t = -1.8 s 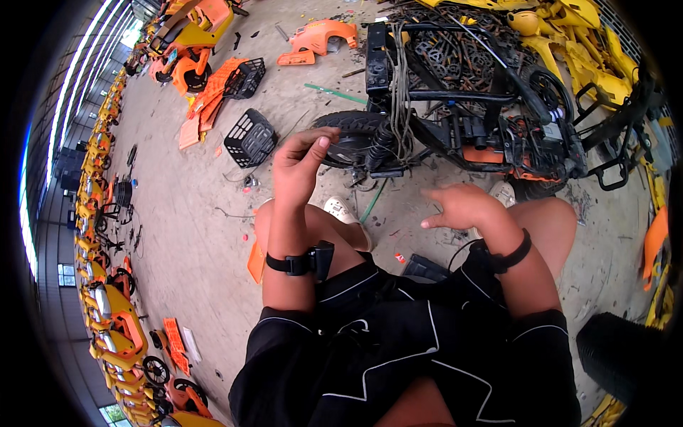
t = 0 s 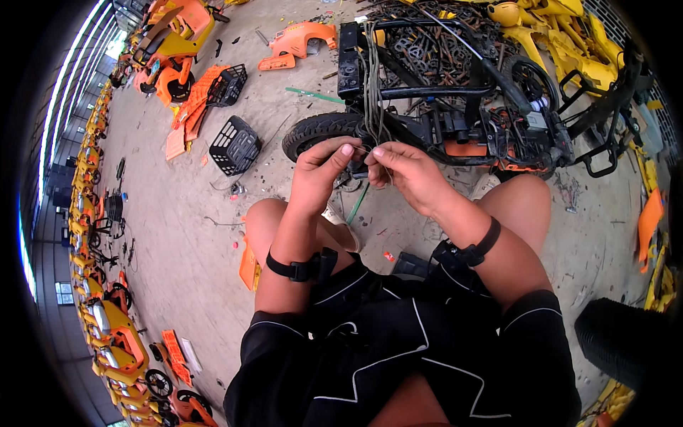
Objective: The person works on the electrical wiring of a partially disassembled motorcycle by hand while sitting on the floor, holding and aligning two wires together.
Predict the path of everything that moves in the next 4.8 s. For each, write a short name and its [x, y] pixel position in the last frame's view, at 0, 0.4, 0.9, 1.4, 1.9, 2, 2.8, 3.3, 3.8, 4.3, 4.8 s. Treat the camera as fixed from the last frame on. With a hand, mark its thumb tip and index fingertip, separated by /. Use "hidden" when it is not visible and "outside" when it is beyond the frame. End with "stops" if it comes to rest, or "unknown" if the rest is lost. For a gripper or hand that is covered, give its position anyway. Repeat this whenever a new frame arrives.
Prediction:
thin gray wire: [365, 153] [366, 154] [367, 154] [355, 157] [339, 166] [327, 161] [289, 174] [283, 190] [295, 198] [295, 200] [287, 197]
left hand: [349, 149]/[356, 142] [358, 152]/[362, 144] [362, 156]/[364, 144] [340, 144]/[345, 146] [277, 131]/[286, 134] [243, 127]/[251, 130] [159, 172]/[157, 177] [159, 195]/[159, 204] [175, 213]/[179, 221] [181, 200]/[184, 206] [155, 204]/[163, 211]
right hand: [379, 150]/[368, 162] [379, 151]/[368, 164] [375, 153]/[369, 166] [367, 161]/[364, 175] [367, 175]/[369, 187] [371, 175]/[374, 186] [393, 155]/[375, 145] [392, 132]/[379, 129] [384, 140]/[377, 137] [400, 138]/[387, 131] [383, 157]/[382, 153]

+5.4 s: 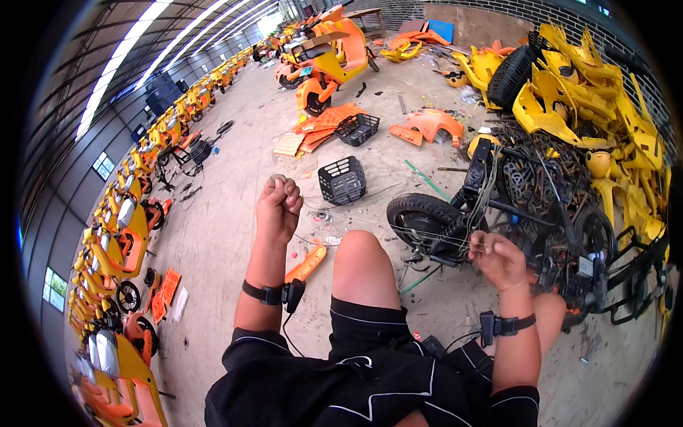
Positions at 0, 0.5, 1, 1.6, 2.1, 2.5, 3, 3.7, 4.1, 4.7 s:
thin gray wire: [393, 226] [401, 229] [416, 238] [452, 215] [476, 210] [479, 213] [480, 217] [460, 245] [465, 272] [466, 287]
left hand: [281, 177]/[283, 181] [306, 194]/[302, 194] [320, 202]/[320, 206] [342, 184]/[341, 185] [370, 192]/[369, 194] [373, 204]/[371, 204] [384, 210]/[381, 212] [382, 218]/[383, 223] [412, 211]/[417, 217] [476, 225]/[482, 223]
right hand: [499, 244]/[490, 254] [495, 224]/[496, 247] [502, 230]/[502, 249] [547, 235]/[540, 232] [560, 225]/[563, 209] [563, 218]/[563, 203] [556, 222]/[572, 193] [564, 232]/[571, 191] [523, 226]/[517, 202] [501, 237]/[482, 219]

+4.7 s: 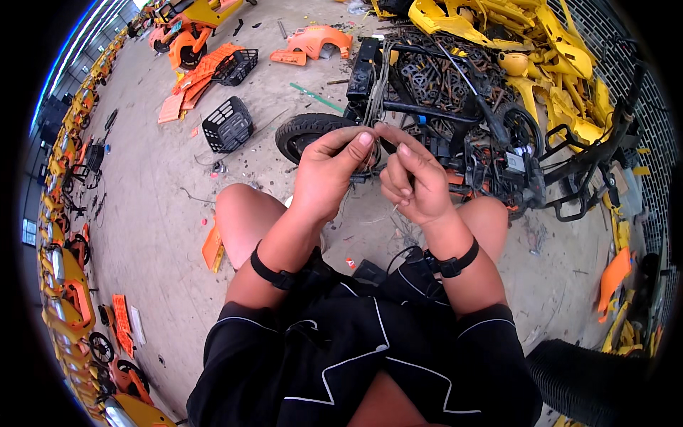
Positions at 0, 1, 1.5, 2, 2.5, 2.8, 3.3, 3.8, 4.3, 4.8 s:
thin gray wire: [374, 217] [369, 148] [376, 155] [371, 156] [370, 157] [372, 161] [377, 166] [372, 164] [376, 166] [357, 157]
left hand: [367, 137]/[376, 132] [363, 145]/[363, 139] [369, 162]/[370, 153] [360, 159]/[363, 152] [365, 161]/[366, 151] [367, 167]/[368, 155] [371, 169]/[373, 162] [362, 162]/[364, 156] [372, 167]/[373, 158] [325, 137]/[336, 139]
right hand: [405, 146]/[375, 128] [392, 146]/[371, 148] [385, 155]/[374, 166] [380, 155]/[373, 151] [374, 164]/[379, 157] [378, 165]/[374, 167] [382, 168]/[376, 177] [379, 170]/[377, 169] [378, 174]/[380, 172] [372, 173]/[367, 165]

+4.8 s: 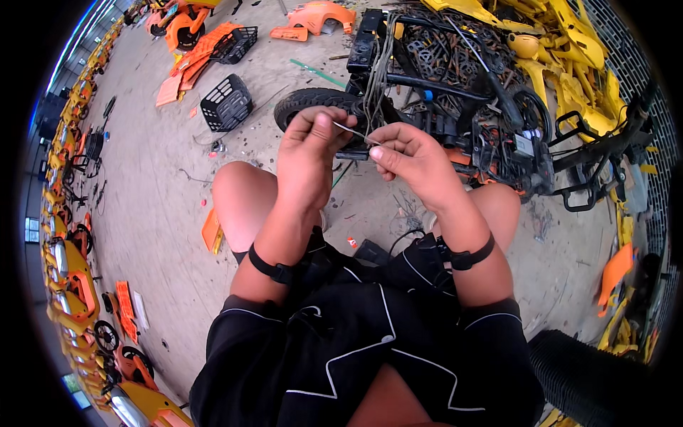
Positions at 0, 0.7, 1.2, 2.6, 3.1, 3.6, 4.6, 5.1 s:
thin gray wire: [357, 133] [316, 147] [304, 148] [290, 154] [304, 149] [313, 148] [307, 154] [338, 145]
left hand: [323, 112]/[335, 114] [249, 116]/[256, 119] [248, 133]/[244, 132] [228, 146]/[232, 148] [267, 143]/[269, 146] [278, 147]/[281, 149] [263, 131]/[272, 133] [330, 123]/[334, 126]
right hand: [375, 151]/[369, 142] [358, 146]/[350, 135] [346, 140]/[338, 131] [326, 145]/[326, 135] [328, 135]/[329, 129] [332, 135]/[333, 130] [333, 129]/[335, 122] [342, 132]/[346, 124]

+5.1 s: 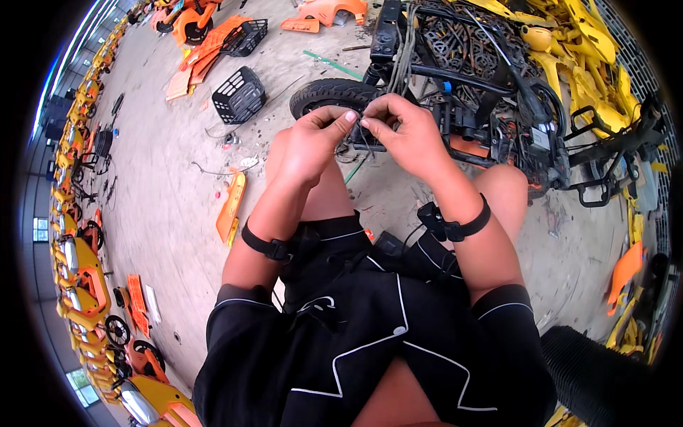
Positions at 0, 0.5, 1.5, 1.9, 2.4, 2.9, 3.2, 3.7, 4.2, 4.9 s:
thin gray wire: [363, 137] [381, 152] [362, 120] [360, 112] [363, 116] [366, 125] [376, 145] [382, 153] [349, 132] [328, 127]
left hand: [354, 114]/[357, 117] [365, 120]/[372, 126] [356, 115]/[360, 113] [356, 115]/[359, 109] [358, 119]/[358, 109] [363, 121]/[364, 115] [367, 127]/[367, 124] [366, 131]/[366, 126] [324, 114]/[337, 114] [298, 112]/[308, 110]
right hand: [367, 123]/[371, 115] [375, 117]/[379, 109] [368, 121]/[369, 112] [369, 130]/[365, 111] [370, 130]/[367, 118] [371, 128]/[369, 123] [375, 123]/[372, 126] [372, 124]/[371, 131] [367, 132]/[355, 123] [352, 130]/[344, 116]

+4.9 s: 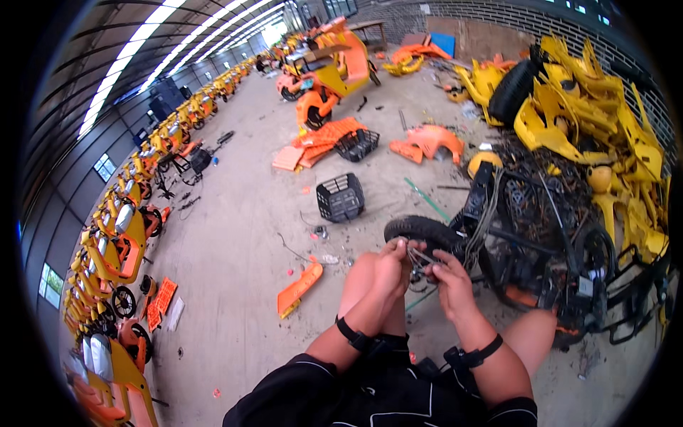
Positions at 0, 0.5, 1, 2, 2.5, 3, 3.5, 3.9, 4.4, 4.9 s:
thin gray wire: [419, 258] [413, 268] [414, 275] [414, 266] [410, 268] [403, 274] [402, 278] [403, 280] [404, 283] [408, 285]
left hand: [401, 240]/[409, 240] [395, 247]/[400, 250] [404, 253]/[407, 257] [398, 249]/[406, 252] [391, 249]/[399, 250] [383, 256]/[388, 258] [384, 263]/[386, 266] [384, 265]/[386, 268] [391, 271]/[390, 274] [390, 272]/[389, 277]
right hand: [437, 266]/[434, 253] [424, 271]/[423, 263] [419, 283]/[418, 283] [426, 278]/[424, 281] [423, 279]/[419, 283] [417, 283]/[418, 281] [415, 285]/[417, 283] [416, 285]/[418, 284] [417, 287]/[419, 286] [422, 288]/[420, 287]

